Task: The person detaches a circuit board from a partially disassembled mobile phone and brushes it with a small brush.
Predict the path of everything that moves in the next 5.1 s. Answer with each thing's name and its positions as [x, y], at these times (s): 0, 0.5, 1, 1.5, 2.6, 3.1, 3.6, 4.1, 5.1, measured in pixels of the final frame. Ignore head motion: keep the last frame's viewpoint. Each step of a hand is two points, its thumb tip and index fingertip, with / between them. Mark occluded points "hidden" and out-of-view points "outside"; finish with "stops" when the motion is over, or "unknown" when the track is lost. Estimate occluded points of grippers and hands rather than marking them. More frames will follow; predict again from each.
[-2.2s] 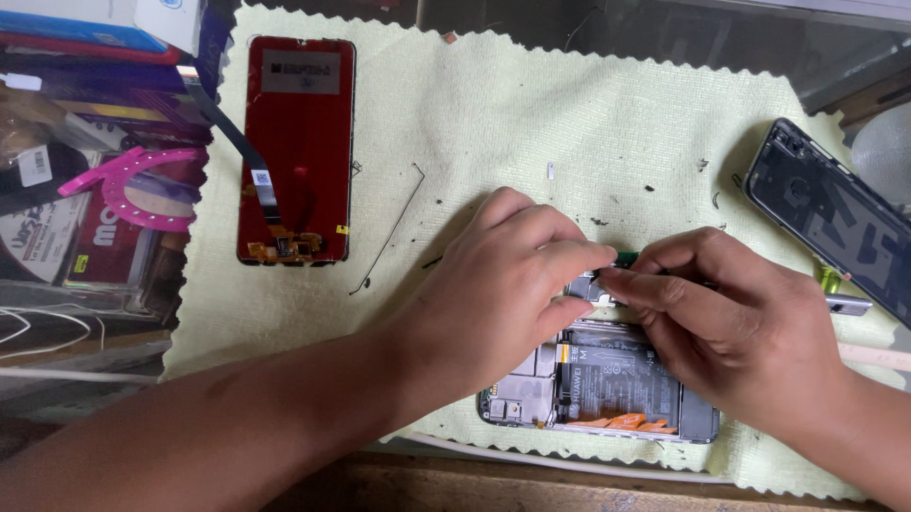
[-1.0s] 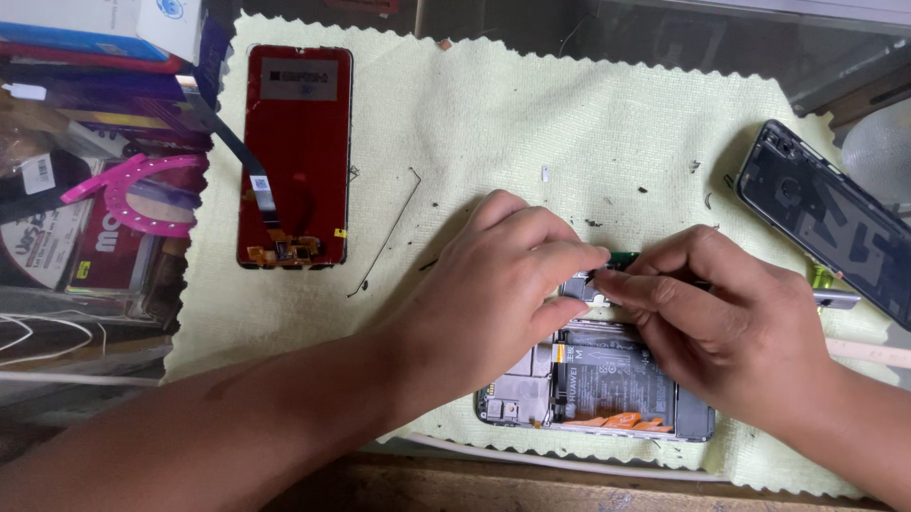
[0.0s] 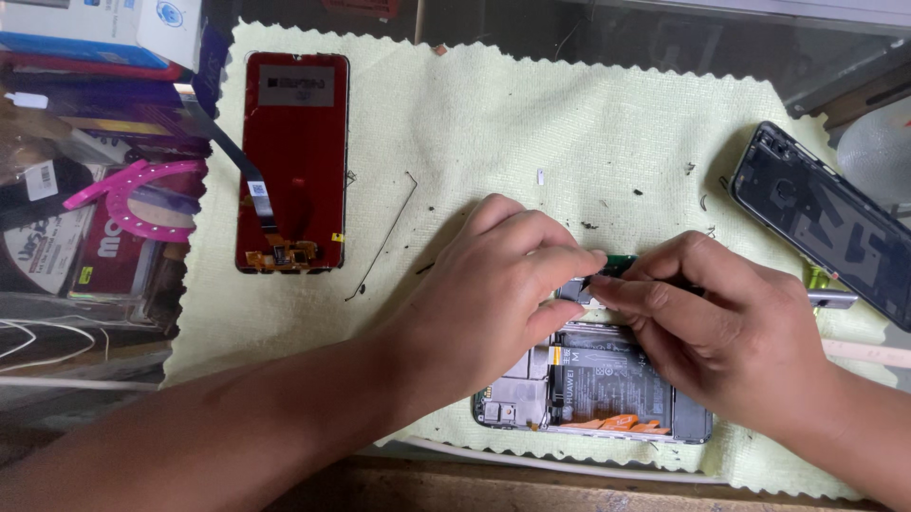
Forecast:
flat silver metal blade tool: [824, 299] [822, 301] [826, 294] [833, 295] [842, 341] [844, 310] [847, 284] [842, 291] [838, 287]
left hand: [577, 319]/[595, 263] [577, 319]/[595, 263] [576, 319]/[596, 263] [576, 316]/[596, 263] [559, 304]/[599, 260] [564, 307]/[595, 270] [577, 312]/[595, 258] stops
right hand: [631, 305]/[602, 288] [628, 303]/[600, 282] [629, 308]/[599, 288] [634, 313]/[601, 290] [626, 323]/[597, 292] [651, 306]/[629, 271] [657, 301]/[626, 277] [633, 297]/[622, 280] [646, 299]/[614, 281]

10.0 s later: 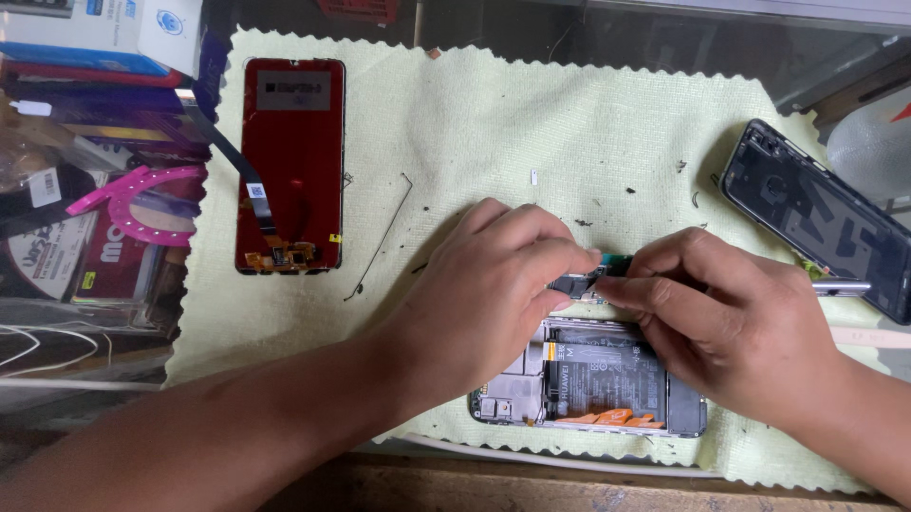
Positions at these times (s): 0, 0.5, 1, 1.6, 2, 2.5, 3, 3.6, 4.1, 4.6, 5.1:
flat silver metal blade tool: [830, 286] [827, 285] [827, 282] [830, 283] [847, 278] [842, 279] [843, 286] [844, 293] [856, 292] [834, 292] [838, 293]

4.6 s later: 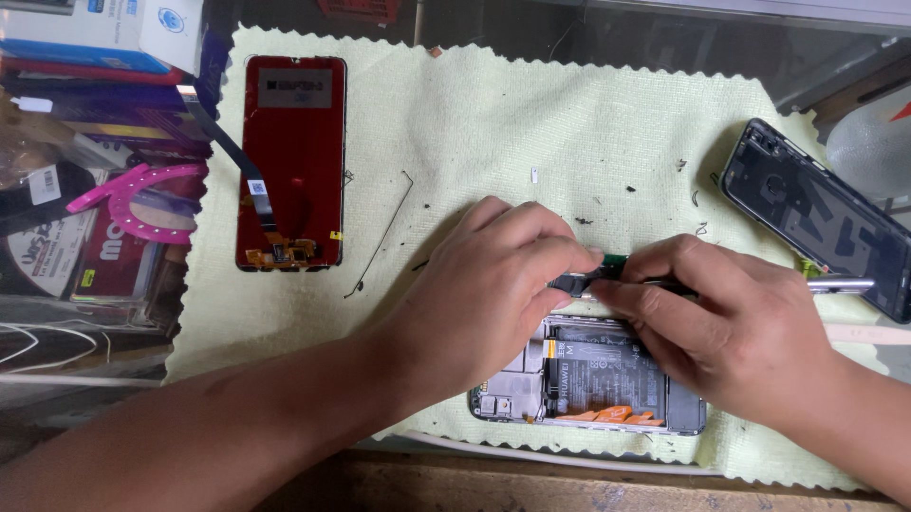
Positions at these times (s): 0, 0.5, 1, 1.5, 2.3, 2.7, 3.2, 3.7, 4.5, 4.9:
small green circuit board: [587, 279] [587, 281] [587, 281] [606, 285] [608, 286] [607, 282] [604, 285] [605, 279] [604, 276] [608, 284]
flat silver metal blade tool: [827, 286] [831, 286] [827, 288] [783, 243] [814, 433] stops
pale pink toothbrush: [847, 333] [847, 333] [847, 333] [847, 333] [766, 331] [662, 318] [685, 326] [655, 317] [669, 310] [684, 325]
left hand: [565, 302]/[592, 263] [567, 305]/[590, 267] [567, 307]/[590, 268] [566, 308]/[587, 268] [560, 303]/[589, 270] [553, 290]/[588, 272] [546, 286]/[584, 273] [551, 286]/[588, 270] stops
right hand: [637, 309]/[604, 289] [637, 312]/[606, 292] [631, 314]/[604, 293] [789, 264]/[791, 258] [791, 343]/[781, 313] [740, 360]/[676, 304] [747, 345]/[685, 301] [738, 356]/[673, 303] [750, 326]/[685, 287] [725, 347]/[679, 302]

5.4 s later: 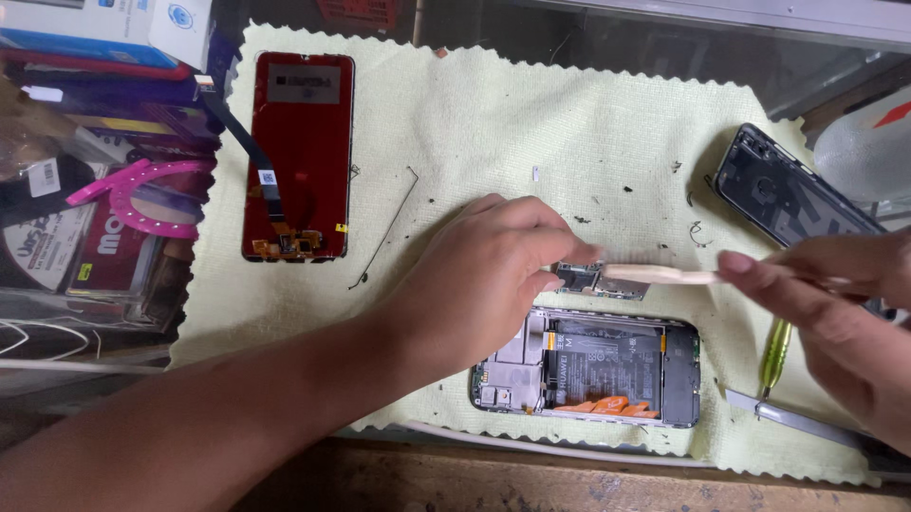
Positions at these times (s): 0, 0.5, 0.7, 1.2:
pale pink toothbrush: [712, 277] [731, 261] [777, 229] [841, 260]
left hand: [556, 284]/[581, 265] [571, 301]/[582, 245] [571, 303]/[583, 245] [577, 302]/[580, 233]
right hand: [762, 296]/[705, 270] [764, 274]/[749, 240] [808, 241]/[792, 224] [845, 264]/[842, 264]

